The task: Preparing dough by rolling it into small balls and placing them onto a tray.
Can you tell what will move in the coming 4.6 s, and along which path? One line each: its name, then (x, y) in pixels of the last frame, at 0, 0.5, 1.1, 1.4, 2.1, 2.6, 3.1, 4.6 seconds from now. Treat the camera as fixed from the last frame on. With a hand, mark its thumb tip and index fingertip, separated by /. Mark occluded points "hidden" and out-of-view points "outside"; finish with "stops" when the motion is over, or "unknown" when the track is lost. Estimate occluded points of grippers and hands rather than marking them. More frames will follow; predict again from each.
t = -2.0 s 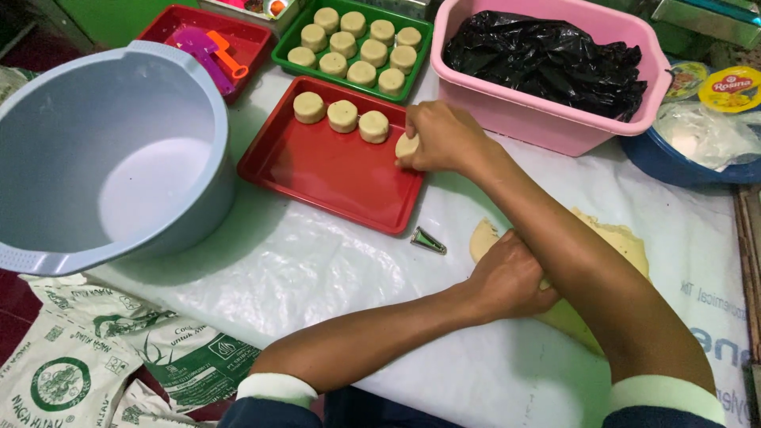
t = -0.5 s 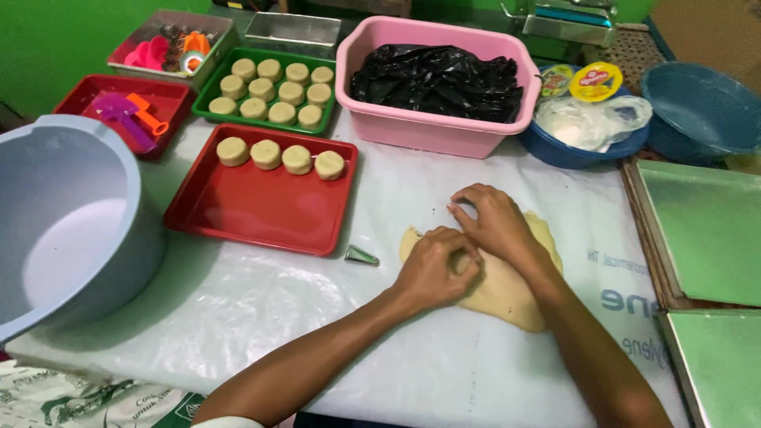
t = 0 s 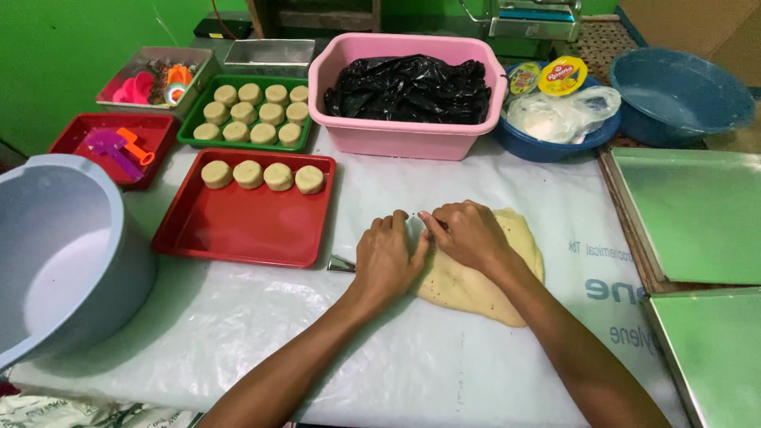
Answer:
hand-sized lump of dough: hidden hidden hidden hidden hidden (491, 211) (507, 195) (434, 215)
left hand: (424, 239)/(406, 224) (444, 256)/(433, 232) (444, 257)/(430, 232) (447, 257)/(434, 232) (448, 257)/(436, 237) (448, 260)/(436, 240) (448, 260)/(438, 238) (442, 227)/(437, 209)
right hand: (429, 218)/(438, 230) (461, 201)/(470, 210) (453, 187)/(468, 219) (471, 174)/(465, 219) (506, 157)/(486, 203) (487, 234)/(481, 207) (499, 206)/(496, 193) (441, 218)/(444, 196)

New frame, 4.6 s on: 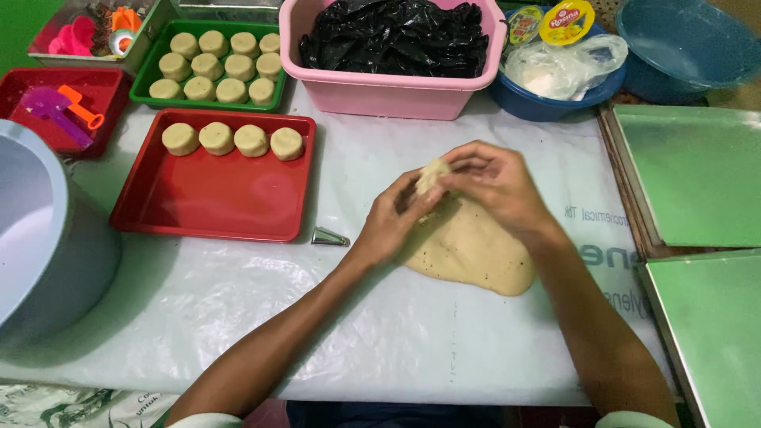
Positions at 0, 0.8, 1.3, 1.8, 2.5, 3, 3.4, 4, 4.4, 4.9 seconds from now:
hand-sized lump of dough: (432, 180) (421, 198) (421, 199) (419, 198) (419, 194) (416, 187) (420, 191) (416, 183) (413, 178) (410, 172)
left hand: (441, 192)/(433, 172) (427, 189)/(434, 200) (439, 203)/(437, 202) (440, 205)/(436, 203) (424, 182)/(432, 193) (426, 181)/(432, 191) (435, 189)/(429, 206) (396, 170)/(437, 184) (383, 162)/(444, 189) (396, 149)/(421, 137)
right hand: (439, 183)/(442, 158) (470, 197)/(470, 179) (470, 193)/(471, 177) (470, 178)/(470, 159) (453, 166)/(464, 145) (429, 189)/(420, 170) (454, 168)/(447, 156) (390, 205)/(395, 157) (480, 126)/(468, 176) (433, 159)/(409, 143)

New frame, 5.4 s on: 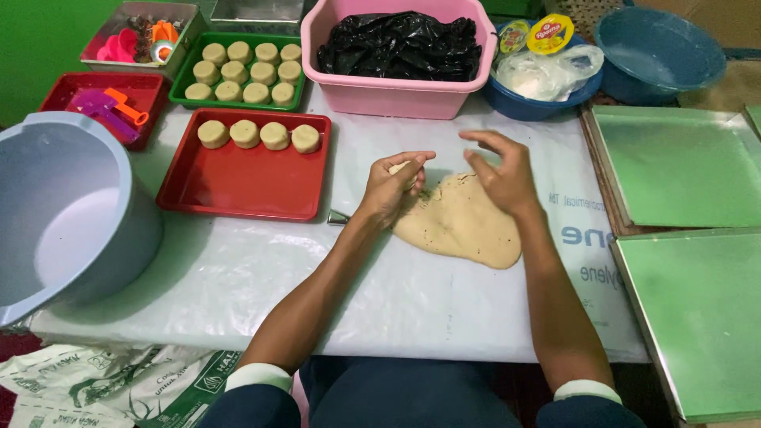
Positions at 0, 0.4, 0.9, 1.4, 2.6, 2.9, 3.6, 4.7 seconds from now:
hand-sized lump of dough: (404, 174) (410, 176) (417, 178) (424, 181) (417, 177) (401, 174) (426, 177) hidden
left hand: (423, 156)/(429, 156) (423, 151)/(424, 194) (444, 165)/(439, 203) (447, 179)/(443, 190) (439, 176)/(445, 162) (422, 148)/(419, 189) (457, 186)/(449, 173) (439, 164)/(444, 189)
right hand: (467, 155)/(461, 135) (442, 170)/(453, 180) (443, 160)/(459, 185) (503, 123)/(483, 158) (455, 164)/(454, 141) (457, 158)/(455, 142) (445, 167)/(437, 152) (467, 150)/(468, 139)

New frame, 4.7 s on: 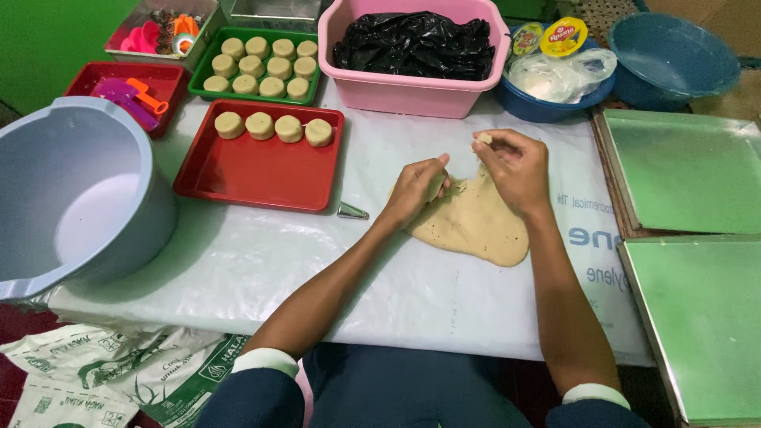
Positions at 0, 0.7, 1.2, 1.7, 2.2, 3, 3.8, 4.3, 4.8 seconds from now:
hand-sized lump of dough: hidden (428, 175) (436, 178) (454, 177) (472, 176) (410, 171) (416, 178) (427, 170) (425, 170)
left hand: (445, 160)/(450, 185) (454, 176)/(457, 161) (416, 142)/(448, 147) (410, 143)/(462, 153) (431, 154)/(446, 143) (433, 146)/(442, 163) (413, 142)/(428, 175) (449, 179)/(441, 151) (447, 173)/(450, 169)
right hand: (473, 147)/(475, 136) (470, 174)/(472, 177) (431, 170)/(429, 148) (466, 142)/(458, 176) (483, 147)/(465, 169) (494, 135)/(480, 118) (467, 179)/(462, 168) (471, 174)/(465, 167) (476, 154)/(467, 150)

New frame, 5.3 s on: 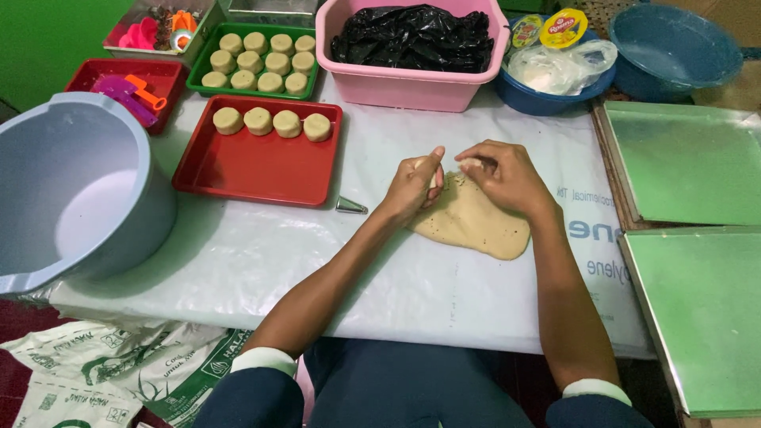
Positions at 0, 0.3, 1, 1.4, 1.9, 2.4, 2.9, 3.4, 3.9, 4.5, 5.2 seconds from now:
hand-sized lump of dough: (428, 172) (429, 176) (442, 174) (459, 180) (480, 187) (428, 169) (417, 175) (419, 177) (442, 179) (437, 167) (477, 163)
left hand: (439, 148)/(443, 183) (429, 150)/(452, 163) (422, 141)/(462, 152) (397, 132)/(441, 134) (421, 142)/(452, 143) (428, 145)/(445, 138) (420, 139)/(437, 167) (417, 142)/(417, 191) (444, 143)/(457, 162) (425, 141)/(444, 163) (423, 140)/(453, 161)
right hand: (468, 171)/(459, 161) (467, 183)/(459, 180) (423, 173)/(426, 141) (497, 128)/(476, 177) (499, 134)/(478, 183) (430, 169)/(424, 149) (465, 145)/(457, 120) (448, 151)/(431, 152) (438, 159)/(445, 129) (419, 180)/(427, 136) (467, 137)/(466, 160)

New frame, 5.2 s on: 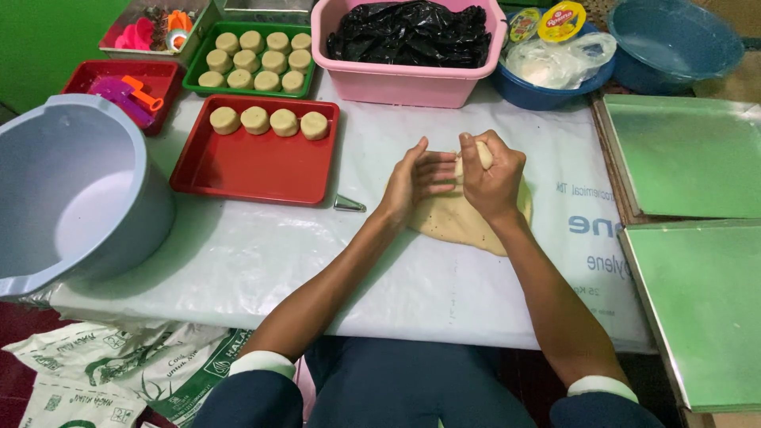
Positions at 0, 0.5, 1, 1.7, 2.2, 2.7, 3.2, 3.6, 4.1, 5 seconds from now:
hand-sized lump of dough: (476, 159) (432, 164) (427, 166) (413, 163) (416, 167) (415, 161) (415, 163) (413, 158) (417, 158) (408, 168)
left hand: (422, 137)/(452, 158) (417, 135)/(440, 141) (438, 145)/(444, 151) (438, 154)/(431, 137) (427, 153)/(439, 139) (449, 168)/(427, 127) (430, 146)/(442, 141) (445, 163)/(435, 135) (436, 153)/(446, 145) (428, 140)/(419, 186)
right hand: (465, 133)/(465, 157) (441, 154)/(426, 152) (420, 169)/(436, 111) (450, 148)/(449, 115) (460, 143)/(450, 118) (463, 140)/(452, 120) (469, 137)/(454, 121) (472, 135)/(455, 123) (476, 134)/(457, 125) (470, 136)/(447, 144)

